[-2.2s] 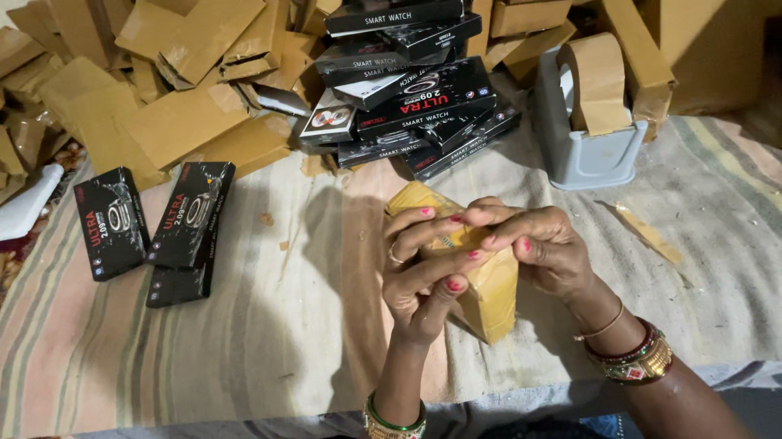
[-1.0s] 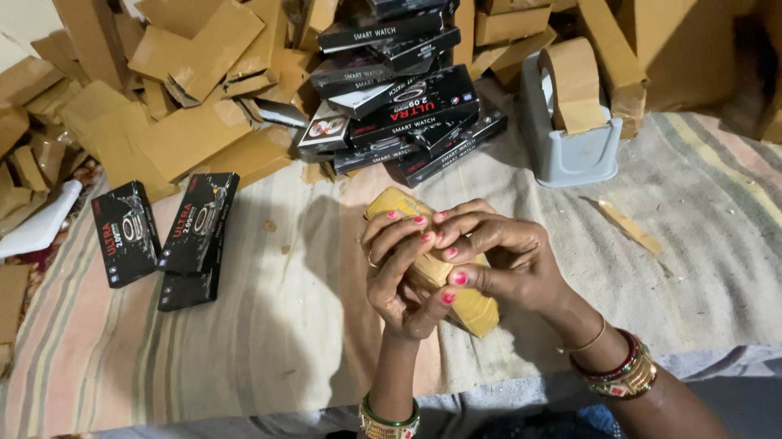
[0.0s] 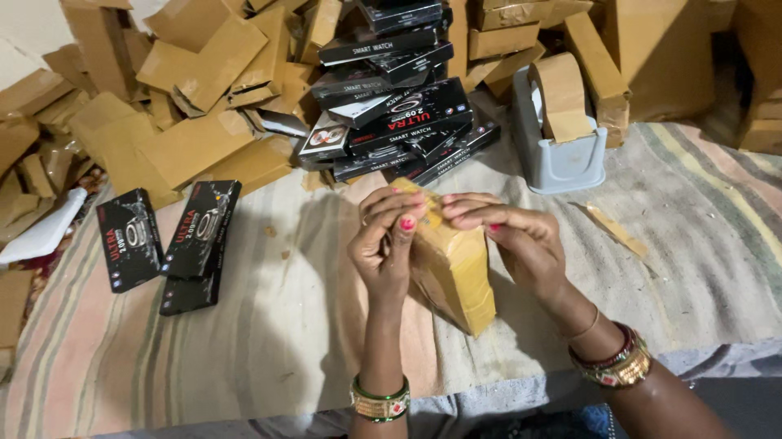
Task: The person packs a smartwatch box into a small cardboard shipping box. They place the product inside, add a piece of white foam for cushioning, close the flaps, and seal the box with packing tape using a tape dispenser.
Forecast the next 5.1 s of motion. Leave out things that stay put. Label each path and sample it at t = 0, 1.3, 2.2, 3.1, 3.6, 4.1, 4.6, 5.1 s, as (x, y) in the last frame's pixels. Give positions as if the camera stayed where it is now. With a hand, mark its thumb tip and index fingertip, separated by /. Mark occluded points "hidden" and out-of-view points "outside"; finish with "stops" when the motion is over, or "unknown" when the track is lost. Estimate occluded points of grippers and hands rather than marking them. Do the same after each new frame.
small yellow-brown taped shipping box: (445, 256) (460, 267) (447, 256) (447, 256) (447, 256) (447, 256) (453, 268) (460, 232)
strip of brown packing tape: hidden hidden hidden (587, 144) (612, 158) outside (676, 257) (766, 272)
left hand: (415, 218)/(422, 209) (426, 242)/(401, 216) (556, 146)/(596, 70) (560, 163)/(588, 88) (519, 188)/(550, 121) (529, 232)/(516, 202) (492, 282)/(480, 252) (441, 242)/(448, 182)
right hand: (488, 237)/(462, 224) (493, 214)/(470, 181) (584, 113)/(604, 112) (587, 160)/(605, 170) (610, 163)/(634, 167) (758, 172)/(753, 175) (675, 268)/(671, 272) (722, 286)/(713, 267)

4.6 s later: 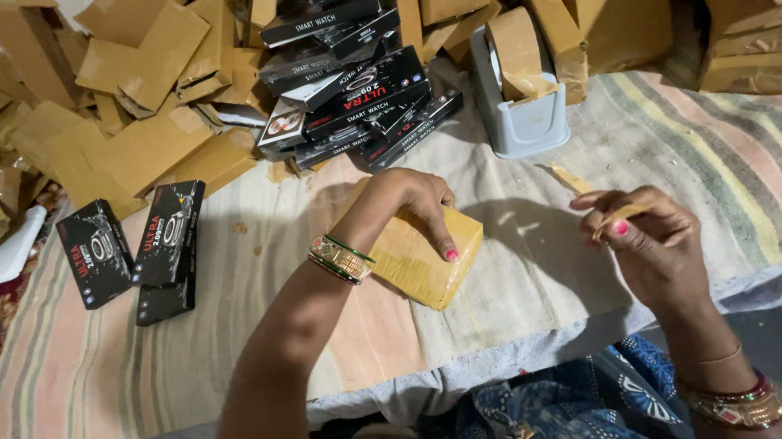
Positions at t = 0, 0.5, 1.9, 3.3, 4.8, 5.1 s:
small yellow-brown taped shipping box: (409, 248) (404, 212) (441, 276) (395, 245) (388, 249) (406, 248)
strip of brown packing tape: (621, 216) (691, 225) (484, 229) (467, 208) (418, 202) (418, 202)
left hand: (448, 258)/(440, 229) (386, 223)/(392, 160) (489, 318)/(447, 242) (411, 236)/(414, 167) (418, 213)/(392, 192) (393, 196)/(384, 176)
right hand: (620, 227)/(617, 231) (650, 243)/(642, 224) (505, 215)/(510, 189) (527, 226)/(527, 202) (487, 180)/(521, 126) (431, 225)/(414, 202)

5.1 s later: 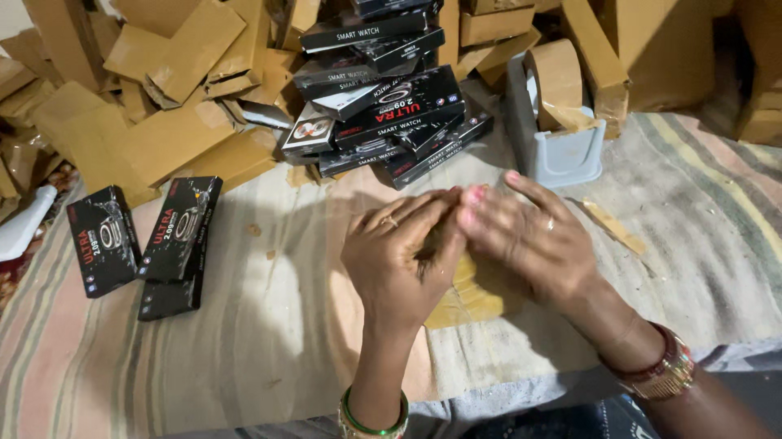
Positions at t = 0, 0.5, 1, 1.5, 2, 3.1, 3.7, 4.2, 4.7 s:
small yellow-brown taped shipping box: (470, 268) (472, 259) (473, 267) (472, 271) (467, 271) (468, 261) (465, 252) (435, 233) (435, 233)
strip of brown packing tape: (484, 220) (480, 219) (482, 235) (480, 247) (476, 241) (475, 227) hidden hidden hidden
left hand: (458, 211)/(451, 190) (461, 226)/(461, 202) (466, 248)/(463, 214) (467, 260)/(459, 230) (468, 263)/(457, 225) (462, 235)/(455, 212) (443, 206)/(441, 186) (428, 167)/(412, 142) (552, 109)/(590, 45)
right hand: (486, 244)/(474, 220) (503, 215)/(482, 221) (493, 215)/(480, 222) (495, 236)/(475, 227) (506, 233)/(480, 229) (496, 218)/(479, 203) (510, 203)/(489, 179) (629, 104)/(644, 100) (590, 88)/(602, 98)

